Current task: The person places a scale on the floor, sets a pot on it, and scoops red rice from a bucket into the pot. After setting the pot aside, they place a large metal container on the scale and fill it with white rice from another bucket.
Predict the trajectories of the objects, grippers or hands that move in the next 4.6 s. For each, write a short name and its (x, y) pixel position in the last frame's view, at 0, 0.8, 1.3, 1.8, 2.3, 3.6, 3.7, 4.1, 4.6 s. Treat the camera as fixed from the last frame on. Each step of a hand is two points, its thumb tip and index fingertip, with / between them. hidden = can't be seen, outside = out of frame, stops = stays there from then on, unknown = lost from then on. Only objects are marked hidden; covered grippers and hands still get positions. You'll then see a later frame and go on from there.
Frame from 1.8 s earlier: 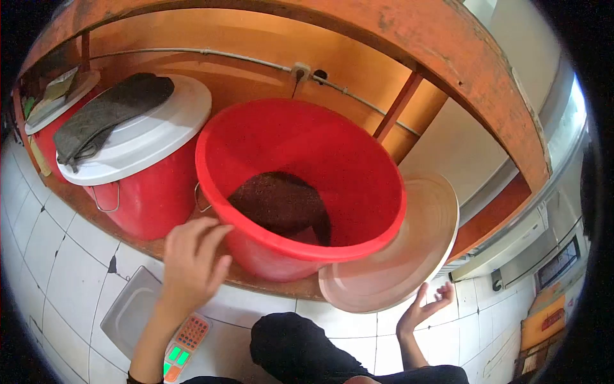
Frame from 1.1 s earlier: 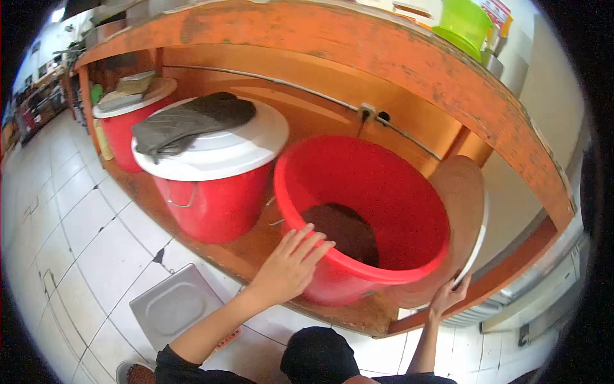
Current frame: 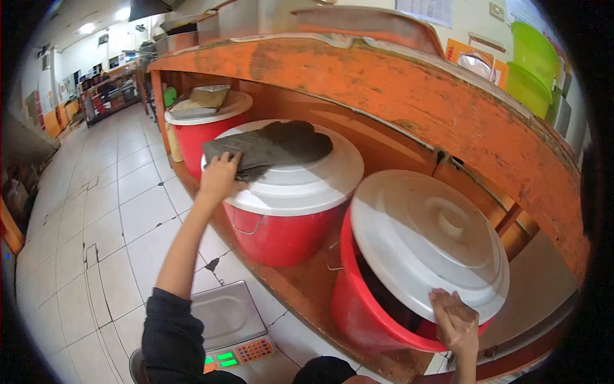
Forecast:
white round bucket lid: (430, 245) (430, 262) (416, 261) (422, 282) stops
dark grey gloves: (269, 146) (396, 174) (427, 249) (412, 261) stops
white round bucket lid: (286, 168) (286, 168) (286, 168) (278, 165) (279, 124) (241, 150) stops
left hand: (242, 187)/(239, 153) (384, 199)/(384, 170) (431, 312)/(445, 282) (202, 218)/(202, 220) (225, 183)/(214, 183) unknown
right hand: (441, 313)/(437, 295) (442, 341)/(430, 310) (417, 361)/(407, 342) (257, 212)/(257, 195) (284, 144)/(291, 127) unknown

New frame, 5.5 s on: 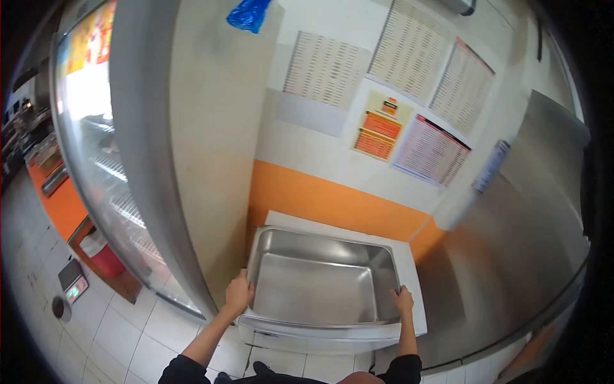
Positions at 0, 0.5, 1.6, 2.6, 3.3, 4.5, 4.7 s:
large rectangular steel pan: (322, 280) (284, 346) (49, 324) (66, 281) stops
digital scale with orange keypad: (73, 280) (73, 280) (73, 280) (73, 280) (73, 280) (76, 297) (73, 294)
left hand: (251, 285)/(245, 274) (198, 371)/(192, 363) unknown
right hand: (391, 293)/(402, 291) (377, 360)/(386, 358) (59, 286)/(62, 285) (76, 263)/(80, 262) (75, 262)/(78, 260) (89, 294)/(90, 290) (85, 294)/(85, 292)

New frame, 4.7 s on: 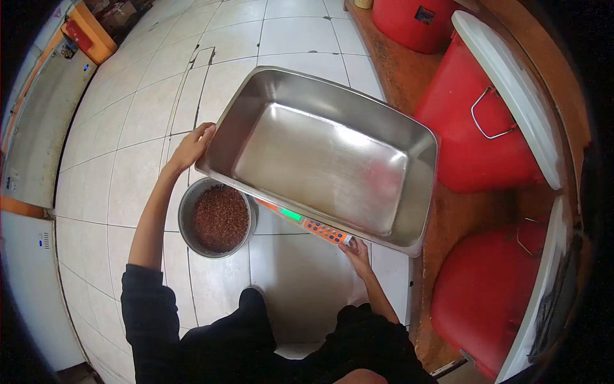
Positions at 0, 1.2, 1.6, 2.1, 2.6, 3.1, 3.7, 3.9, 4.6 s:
white round bucket lid: (508, 96) (508, 96) (508, 96) (508, 96) (508, 96) (508, 96) (544, 161) (558, 155) (559, 152)
large rectangular steel pan: (321, 161) (321, 162) (324, 163) (337, 167) (336, 162) (342, 168) stops
digital scale with orange keypad: (307, 213) (306, 213) (316, 220) (338, 221) (340, 236) stops
round metal pot of red rice: (219, 219) (181, 250) (186, 265) stops
left hand: (214, 129)/(213, 130) (170, 203)/(159, 195) (237, 133)/(228, 116) (248, 168)/(243, 155) (247, 169)/(237, 150) (234, 154)/(214, 126) (164, 171)/(146, 137) (515, 127)/(497, 97) (575, 188)/(571, 158)
right hand: (342, 245)/(346, 236) (343, 248)/(350, 236) (343, 241)/(347, 232) (367, 235)/(370, 217) (371, 258)/(380, 239) (527, 244)/(544, 230) (544, 202)/(558, 196) unknown

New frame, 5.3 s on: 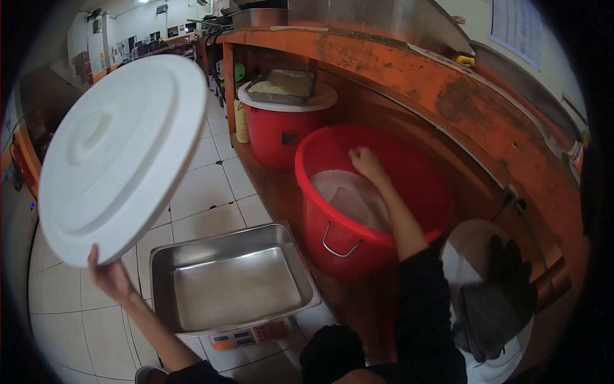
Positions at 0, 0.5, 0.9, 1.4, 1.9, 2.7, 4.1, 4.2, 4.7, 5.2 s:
white round bucket lid: (120, 158) (72, 220) (75, 268) (71, 270) (66, 282) (67, 295) (82, 288) (80, 288) (75, 294) (75, 292)
clear plastic scoop cup: (349, 204) (346, 201) (356, 188) (354, 170) (343, 200) hidden hidden hidden hidden hidden
left hand: (92, 249)/(88, 235) (58, 330)/(50, 305) (84, 347)/(80, 336) (81, 351)/(76, 339) (81, 360)/(77, 350) (86, 364)/(79, 356) (83, 355)/(75, 343) (83, 357)/(74, 344) (83, 365)/(71, 349) (83, 357)/(73, 343)
right hand: (355, 153)/(357, 154) (359, 192)/(359, 197) (356, 188)/(360, 176) (353, 187)/(358, 157) (341, 217)/(343, 192) (345, 200)/(347, 206) (328, 303)/(329, 310) (318, 328)/(318, 329) (286, 335)/(289, 327) (342, 325)/(347, 331)

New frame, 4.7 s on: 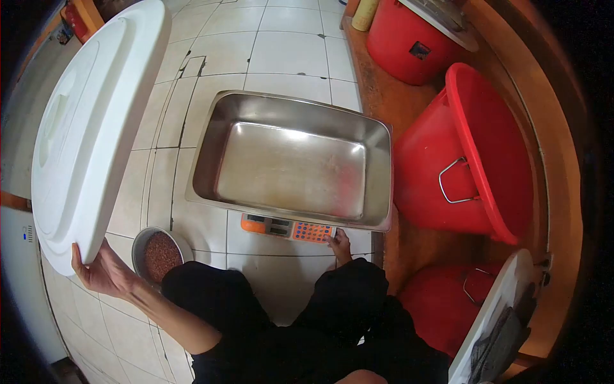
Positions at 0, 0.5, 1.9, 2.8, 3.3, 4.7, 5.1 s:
white round bucket lid: (94, 136) (96, 131) (91, 134) (106, 125) (103, 131) (95, 133) (85, 135)
clear plastic scoop cup: hidden hidden hidden hidden hidden (481, 179) (490, 129)
left hand: (78, 253)/(66, 225) (81, 240)/(71, 215) (78, 242)/(67, 221) (85, 236)/(75, 211) (83, 235)/(71, 211) (91, 222)/(86, 212) (75, 235)/(71, 214)
right hand: (325, 237)/(331, 230) (407, 266)/(403, 274) (325, 236)/(324, 232) (325, 239)/(326, 235) (324, 237)/(326, 234) (472, 155)/(461, 158) (511, 135)/(492, 134)

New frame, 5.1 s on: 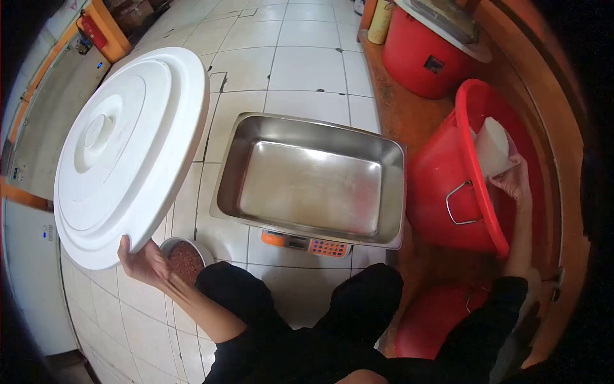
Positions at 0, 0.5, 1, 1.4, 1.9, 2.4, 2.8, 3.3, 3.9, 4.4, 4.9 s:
white round bucket lid: (129, 156) (131, 151) (121, 159) (113, 165) (135, 146) (144, 133) (139, 130) (139, 134) (126, 142) (110, 168) (108, 165)
clear plastic scoop cup: (493, 149) (509, 121) (325, 175) (315, 189) (337, 145) (511, 147) (489, 206) (474, 180) (510, 126) (388, 144) (324, 171)
left hand: (121, 239)/(114, 221) (129, 225)/(127, 208) (120, 238)/(117, 217) (115, 245)/(111, 225) (128, 226)/(124, 207) (145, 203)/(133, 197) (160, 250)/(126, 222) (121, 220)/(122, 205) (123, 221)/(127, 203) (119, 237)/(116, 216) (119, 240)/(117, 217)
right hand: (512, 154)/(496, 153) (543, 129)/(519, 115) (342, 168)/(339, 167) (314, 197)/(315, 171) (335, 137)/(345, 121) (516, 139)/(517, 131) (479, 201)/(480, 196) (477, 171)/(472, 175) (532, 142)/(516, 129) (420, 146)/(403, 142) (323, 196)/(318, 166)

